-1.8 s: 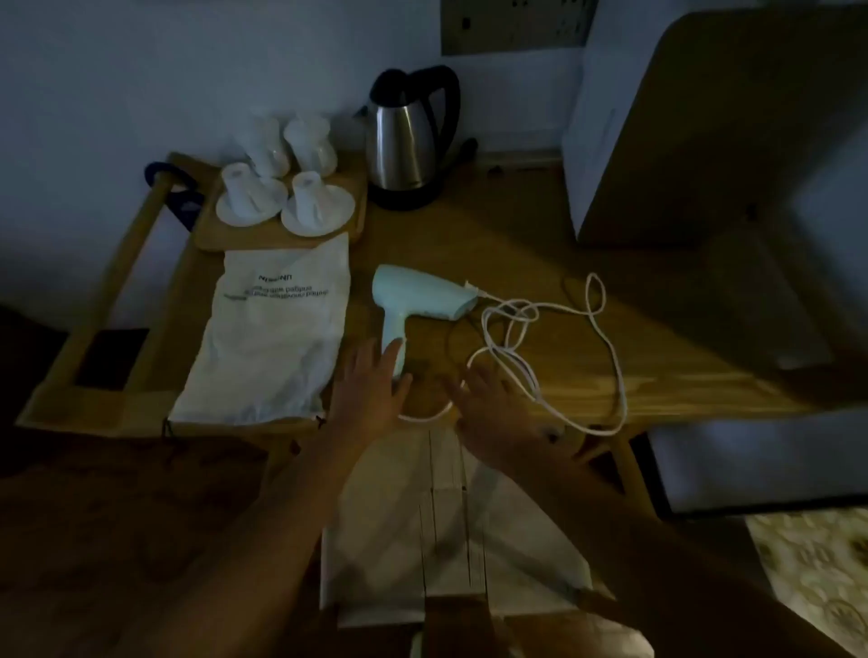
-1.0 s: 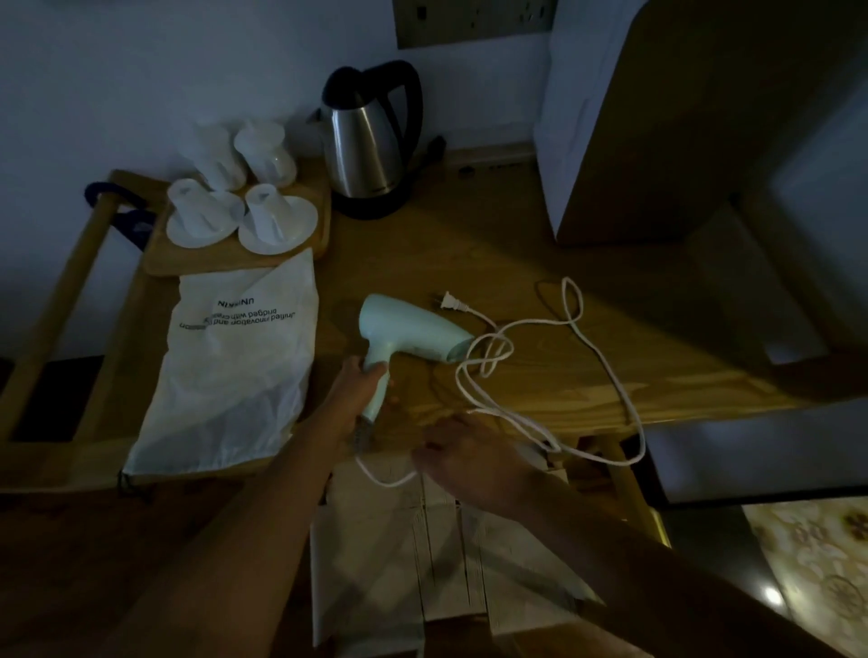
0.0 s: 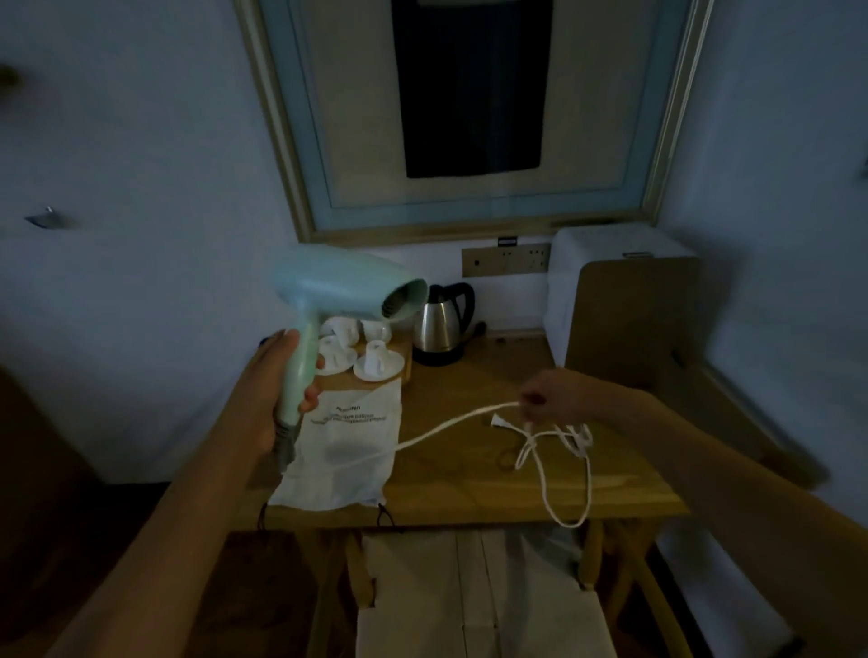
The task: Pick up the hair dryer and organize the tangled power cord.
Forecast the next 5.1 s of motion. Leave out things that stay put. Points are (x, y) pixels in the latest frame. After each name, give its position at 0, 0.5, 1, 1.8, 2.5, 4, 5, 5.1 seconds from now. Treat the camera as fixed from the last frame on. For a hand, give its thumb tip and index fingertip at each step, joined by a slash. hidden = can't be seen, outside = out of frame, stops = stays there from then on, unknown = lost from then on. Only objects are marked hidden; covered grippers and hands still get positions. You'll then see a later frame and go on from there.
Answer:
mint green hair dryer: (332, 292) (330, 300) (345, 305) (438, 316) (508, 457) (428, 392) (474, 493) (446, 455)
white power cord: (532, 434) (561, 486) (557, 422) (522, 560) (583, 472) (520, 547) (524, 471) (560, 439)
left hand: (299, 330)/(322, 350) (304, 331)/(321, 349) (320, 338)/(340, 355) (406, 347)/(420, 352) (464, 472)/(461, 483) (399, 418)/(422, 443) (441, 493)/(429, 499) (421, 468)/(416, 492)
right hand: (515, 409)/(520, 417) (632, 501)/(637, 518) (609, 444)/(607, 446) (500, 555)/(499, 579) (512, 399)/(514, 409) (513, 517)/(498, 538) (475, 430)/(477, 436) (475, 463)/(475, 469)

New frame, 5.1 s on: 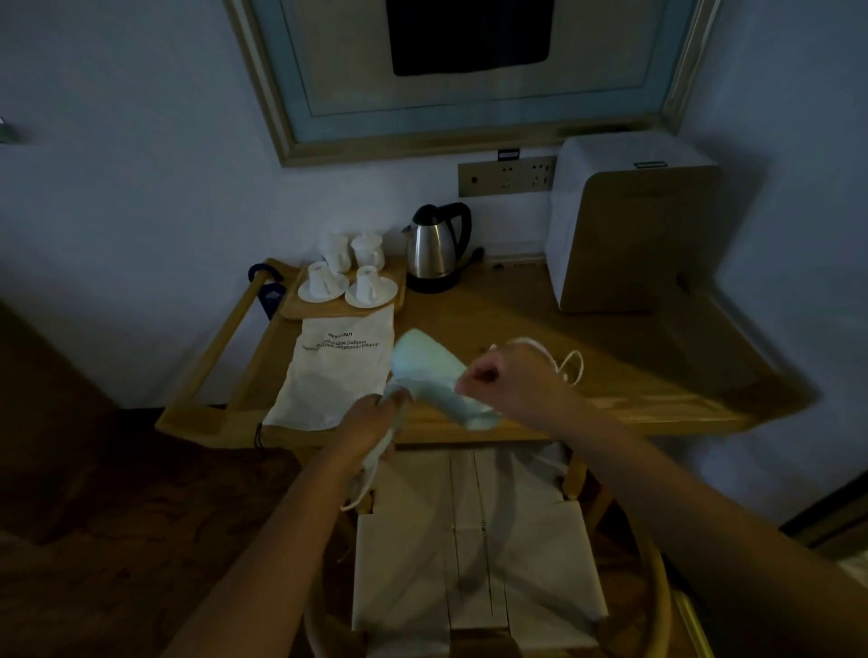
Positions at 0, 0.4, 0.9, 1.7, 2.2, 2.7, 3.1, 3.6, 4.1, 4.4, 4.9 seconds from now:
mint green hair dryer: (430, 376) (390, 313) (338, 281) (251, 266) (302, 259) (312, 250) (328, 255) (449, 308) (450, 315) (436, 347) (493, 474)
white power cord: (545, 358) (490, 437) (513, 389) (517, 364) (508, 349) (518, 378) (461, 469) (463, 488) (483, 501) (530, 493) (542, 402)
left hand: (403, 388)/(400, 412) (366, 332)/(385, 363) (317, 303)/(336, 333) (231, 294)/(265, 323) (281, 287)/(308, 329) (286, 273)/(310, 316) (303, 275)/(326, 304) (415, 327)/(424, 351) (411, 331)/(423, 369) (390, 350)/(399, 380) (461, 467)/(452, 438)
right hand: (453, 381)/(454, 387) (484, 478)/(486, 486) (548, 414)/(538, 413) (574, 332)/(547, 347) (480, 299)/(472, 298) (556, 403)/(533, 398) (529, 395)/(515, 365) (467, 364)/(453, 394) (493, 477)/(480, 496) (509, 405)/(514, 423) (488, 349)/(486, 361)

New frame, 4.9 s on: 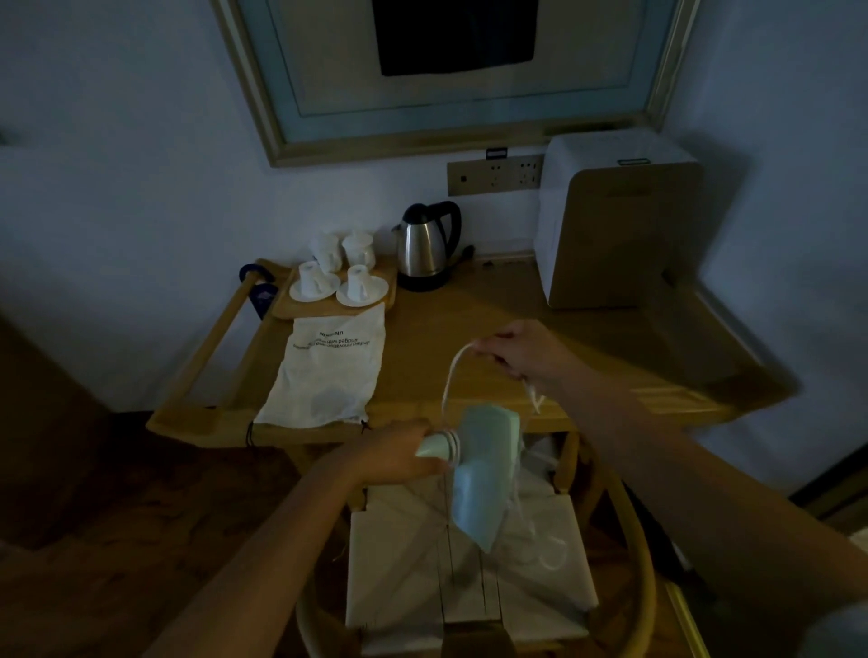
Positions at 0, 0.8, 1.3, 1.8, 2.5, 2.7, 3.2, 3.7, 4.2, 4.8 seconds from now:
mint green hair dryer: (480, 465) (450, 362) (415, 319) (465, 488) (419, 360) (405, 331) (404, 317) (400, 353) (351, 298) (319, 225)
white power cord: (526, 393) (494, 499) (507, 471) (503, 371) (498, 463) (487, 426) (484, 454) (534, 407) (509, 447) (534, 326)
left hand: (448, 459)/(440, 431) (405, 362)/(415, 401) (369, 330)/(385, 364) (440, 486)/(440, 447) (396, 386)/(395, 405) (373, 355)/(387, 380) (372, 339)/(384, 365) (374, 376)/(386, 406) (334, 323)/(345, 352) (291, 249)/(313, 278)
right hand: (472, 342)/(471, 354) (476, 437)/(474, 450) (491, 431)/(490, 456) (473, 327)/(474, 339) (470, 401)/(474, 410) (483, 415)/(486, 421) (476, 441)/(468, 458) (549, 367)/(557, 371) (506, 442)/(502, 449) (526, 327)/(531, 326)

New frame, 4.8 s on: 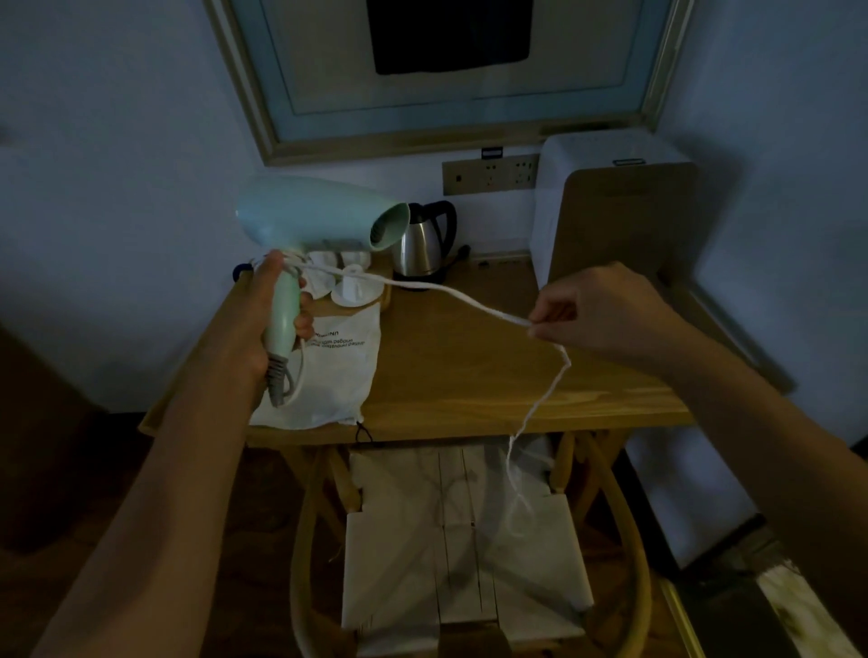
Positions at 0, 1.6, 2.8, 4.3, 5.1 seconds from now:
mint green hair dryer: (312, 225) (413, 271) (486, 467) (479, 362) (453, 341)
white power cord: (529, 328) (473, 425) (531, 595) (477, 539) (488, 491)
left hand: (284, 250)/(306, 279) (377, 296)/(391, 322) (416, 469)/(434, 428) (434, 383)/(450, 404) (410, 383)/(430, 407)
right hand: (522, 329)/(527, 328) (472, 434)/(468, 406) (496, 403)/(488, 404) (440, 404)/(428, 410) (477, 428)/(465, 451)

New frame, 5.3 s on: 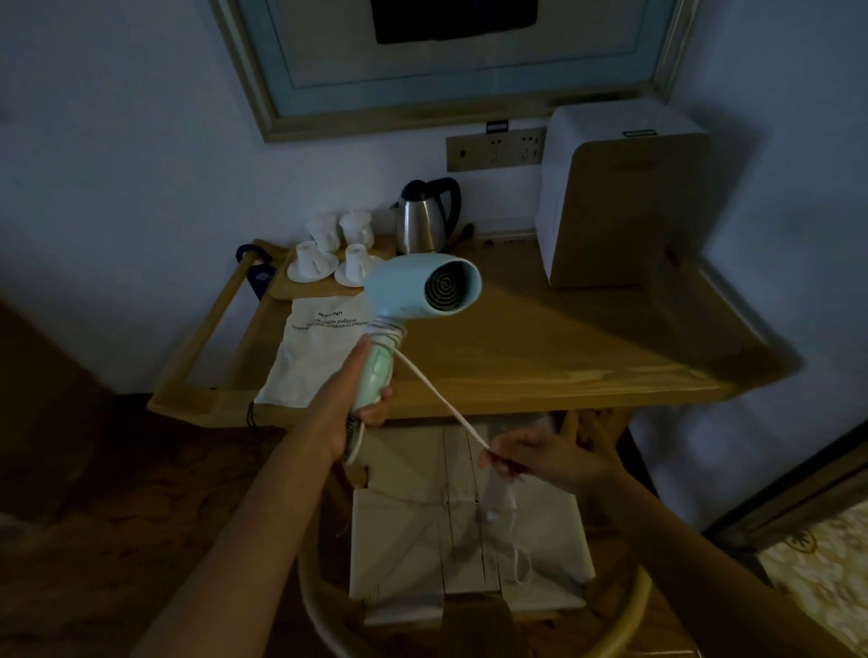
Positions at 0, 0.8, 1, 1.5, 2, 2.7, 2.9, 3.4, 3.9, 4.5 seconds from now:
mint green hair dryer: (411, 296) (486, 473) (468, 432) (452, 339) (389, 286) (473, 468) (456, 427) (443, 350) (347, 278) (262, 273)
white power cord: (488, 454) (461, 358) (435, 397) (452, 426) (465, 422) (427, 355) (416, 392) (443, 388) (461, 387) (435, 383)
left hand: (368, 335)/(396, 373) (459, 466)/(434, 450) (439, 425)/(413, 429) (414, 373)/(421, 407) (350, 326)/(374, 369) (435, 460)/(409, 442) (420, 419)/(398, 418) (406, 375)/(406, 399) (323, 319)/(342, 346) (238, 310)/(256, 337)
right hand: (489, 440)/(483, 465) (462, 342)/(470, 350) (440, 365)/(449, 387) (463, 435)/(456, 444) (485, 432)/(481, 452) (432, 327)/(433, 329) (416, 364)/(417, 373) (461, 393)/(467, 401) (519, 435)/(521, 447) (571, 432)/(563, 444)

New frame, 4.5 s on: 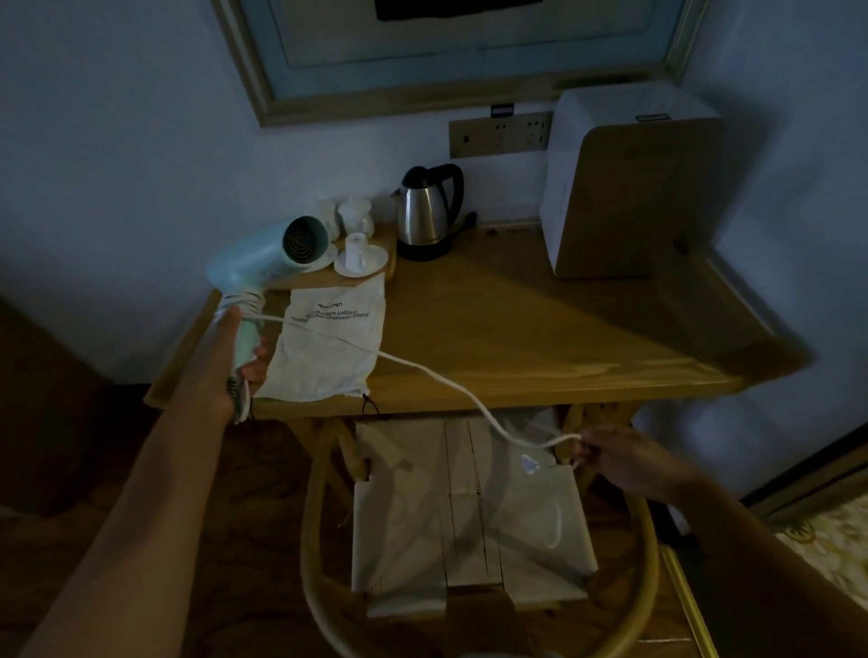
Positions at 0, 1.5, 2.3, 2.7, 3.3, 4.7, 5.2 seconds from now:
mint green hair dryer: (259, 265) (436, 317) (455, 353) (466, 335) (418, 293) (465, 345) (429, 281)
white power cord: (441, 380) (444, 418) (434, 393) (451, 404) (443, 401) (463, 393) (447, 381)
left hand: (234, 304)/(254, 333) (381, 349)/(388, 383) (421, 406)/(405, 417) (416, 362)/(423, 399) (370, 334)/(399, 374) (424, 380)/(424, 403) (388, 327)/(401, 355)
right hand: (582, 431)/(574, 443) (465, 432)/(466, 448) (427, 388)/(422, 402) (458, 414)/(450, 431) (465, 409)/(467, 429) (468, 393)/(456, 407) (477, 412)/(476, 431)

